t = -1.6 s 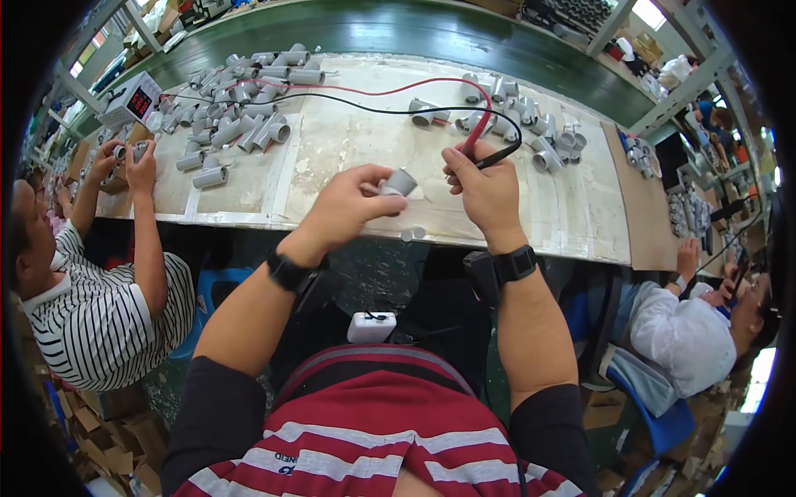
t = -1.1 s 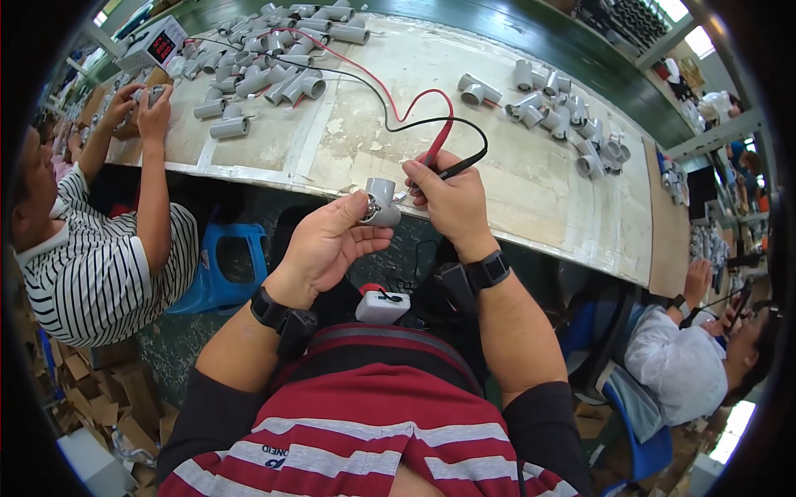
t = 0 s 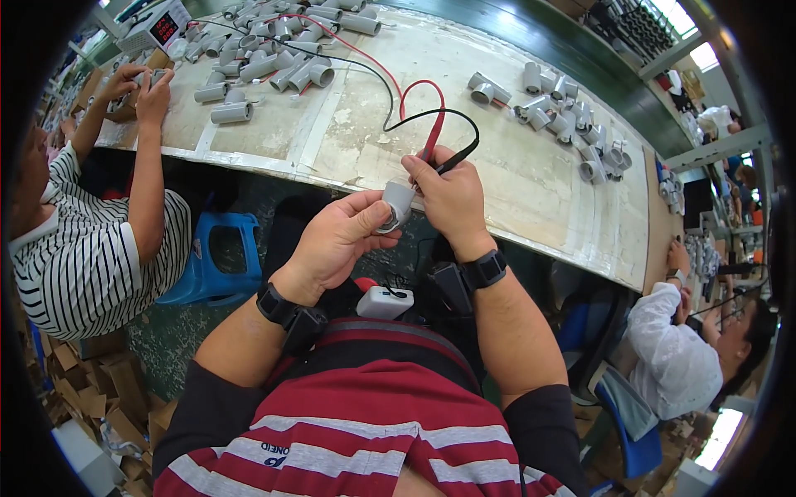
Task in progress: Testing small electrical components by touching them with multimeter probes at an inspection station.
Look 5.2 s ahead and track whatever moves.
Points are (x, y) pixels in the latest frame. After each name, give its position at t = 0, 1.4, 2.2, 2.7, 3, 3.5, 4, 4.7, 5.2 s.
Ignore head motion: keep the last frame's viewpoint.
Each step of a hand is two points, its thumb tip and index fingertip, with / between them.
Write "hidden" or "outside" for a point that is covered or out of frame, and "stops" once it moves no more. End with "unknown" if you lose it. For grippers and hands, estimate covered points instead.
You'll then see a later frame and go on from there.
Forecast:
red and black test probes: (435, 160) (437, 165) (537, 119) (574, 103) (559, 121) (458, 141) (445, 135) stops
grey T-shaped motor housing: (394, 206) hidden (287, 116) (276, 113) stops
grey T-shaped motor housing: (488, 89) (488, 89) (488, 89) (497, 93) (471, 113) (395, 163) stops
right hand: (406, 160)/(412, 170) (407, 165)/(413, 173) (505, 109)/(503, 116) (541, 92)/(540, 95) (528, 111)/(525, 115) (431, 132)/(431, 140) (419, 131)/(421, 139) stops

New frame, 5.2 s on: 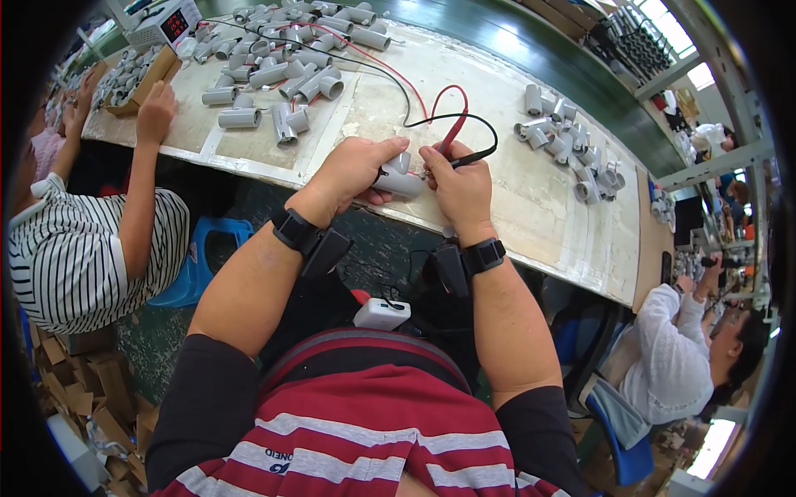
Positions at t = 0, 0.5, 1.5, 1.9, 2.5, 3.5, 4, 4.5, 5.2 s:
red and black test probes: (449, 154) (449, 154) (450, 154) (479, 138) (536, 141) (616, 76) (594, 99) (503, 166) (477, 164)
grey T-shaped motor housing: (398, 178) (398, 178) (397, 170) (349, 151) (302, 117) (321, 84) stops
grey T-shaped motor housing: hidden hidden hidden hidden hidden hidden (485, 117) (443, 129) (382, 167)
grey T-shaped motor housing: hidden hidden hidden hidden hidden hidden (545, 159) (475, 112) (475, 112)
left hand: (406, 138)/(400, 170) (406, 137)/(400, 170) (404, 170)/(398, 152) (354, 157)/(340, 136) (304, 128)/(299, 98) (580, 143)/(577, 113) (530, 169)/(523, 134) (443, 149)/(446, 120) (387, 165)/(379, 145)

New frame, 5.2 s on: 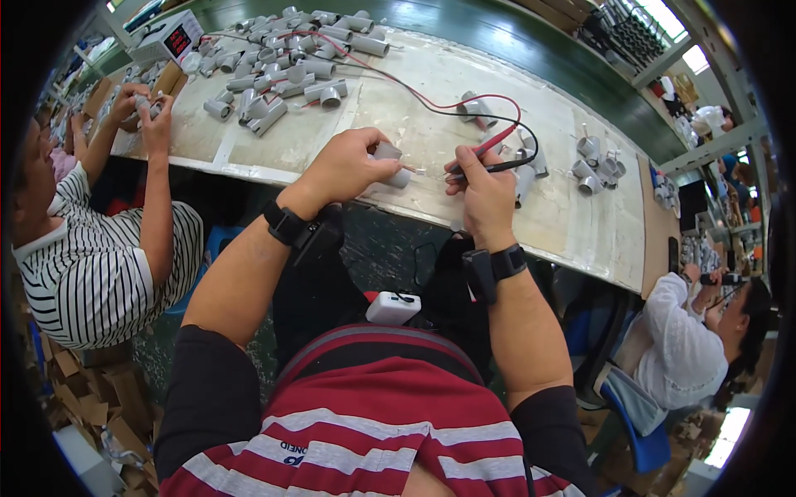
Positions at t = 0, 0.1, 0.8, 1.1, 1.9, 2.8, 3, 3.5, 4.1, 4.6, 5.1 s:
red and black test probes: (480, 160) (467, 162) (450, 164) (440, 168) (437, 168) (458, 162) (510, 127) (537, 112) (504, 152) (449, 176) (431, 180)
grey T-shaped motor housing: (391, 166) (388, 176) (391, 180) (392, 182) (391, 182) (372, 168) (329, 125) (305, 119) stops
grey T-shaped motor housing: (477, 154) (477, 154) (477, 154) (477, 154) (477, 154) (477, 154) (477, 154) (493, 148) (431, 170) (395, 217) (383, 217)
left hand: (395, 166)/(386, 147) (397, 166)/(386, 154) (397, 171)/(382, 160) (397, 171)/(384, 164) (395, 170)/(382, 157) (374, 150)/(362, 140) (330, 117)/(323, 109) (487, 164)/(495, 139) (423, 185)/(428, 145) (373, 206)/(405, 211) (371, 207)/(409, 216)
right hand: (459, 148)/(454, 154) (447, 151)/(442, 157) (422, 157)/(423, 163) (414, 163)/(416, 170) (412, 164)/(415, 170) (429, 152)/(430, 160) (481, 117)/(482, 124) (505, 103)/(507, 105) (479, 139)/(479, 143) (423, 170)/(422, 174) (404, 180)/(407, 183)

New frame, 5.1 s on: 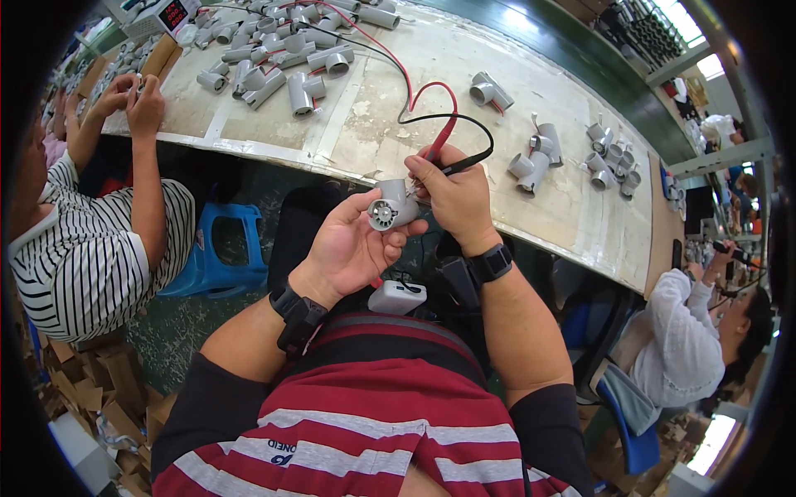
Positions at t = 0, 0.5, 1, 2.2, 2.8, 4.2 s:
red and black test probes: (439, 162) (440, 164) (434, 164) (433, 167) (433, 166) (572, 93)
grey T-shaped motor housing: (392, 206) (392, 208) (392, 211) (382, 217) (391, 226) (287, 52)
left hand: (373, 188)/(413, 199) (376, 189)/(414, 200) (376, 190)/(414, 203) (368, 199)/(411, 206) (378, 193)/(415, 209) (476, 114)/(490, 110)
right hand: (410, 160)/(413, 163) (413, 161)/(416, 164) (406, 165)/(414, 168) (407, 165)/(415, 169) (408, 165)/(415, 170) (543, 75)/(545, 80)

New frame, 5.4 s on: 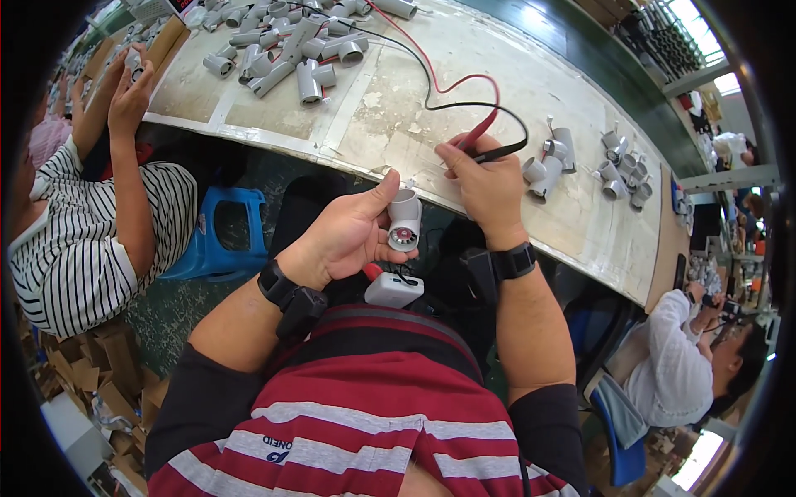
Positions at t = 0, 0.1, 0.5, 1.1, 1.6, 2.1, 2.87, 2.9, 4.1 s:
red and black test probes: (474, 150) (468, 156) (476, 163) (473, 156) (475, 157) (479, 152) (445, 166) stops
right hand: (442, 148)/(446, 149) (438, 154)/(445, 154) (442, 162)/(450, 161) (446, 162)/(457, 162) (451, 158)/(460, 153) (453, 154)/(462, 153) (415, 163)/(420, 162) stops

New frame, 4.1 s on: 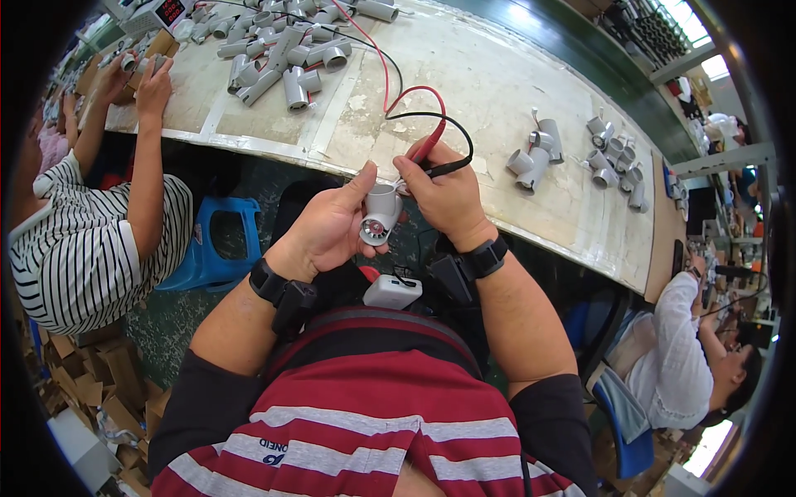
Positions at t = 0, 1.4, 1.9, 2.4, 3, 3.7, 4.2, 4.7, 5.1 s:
grey T-shaped motor housing: (379, 214) (377, 217) (382, 220) (388, 222) (392, 221) (392, 224) (393, 224) (393, 224) (382, 227)
left hand: (366, 162)/(400, 197) (373, 165)/(395, 206) (374, 166)/(397, 204) (380, 168)/(403, 202) (388, 167)/(409, 197) (385, 171)/(410, 200) (386, 170)/(411, 202) (390, 171)/(411, 204) (385, 183)/(399, 204)
right hand: (396, 163)/(405, 162) (395, 164)/(403, 163) (403, 162)/(408, 164) (400, 165)/(409, 164) (400, 164)/(412, 157) (402, 163)/(412, 161) (404, 162)/(413, 163) (405, 161)/(415, 161) (410, 155)/(419, 158)

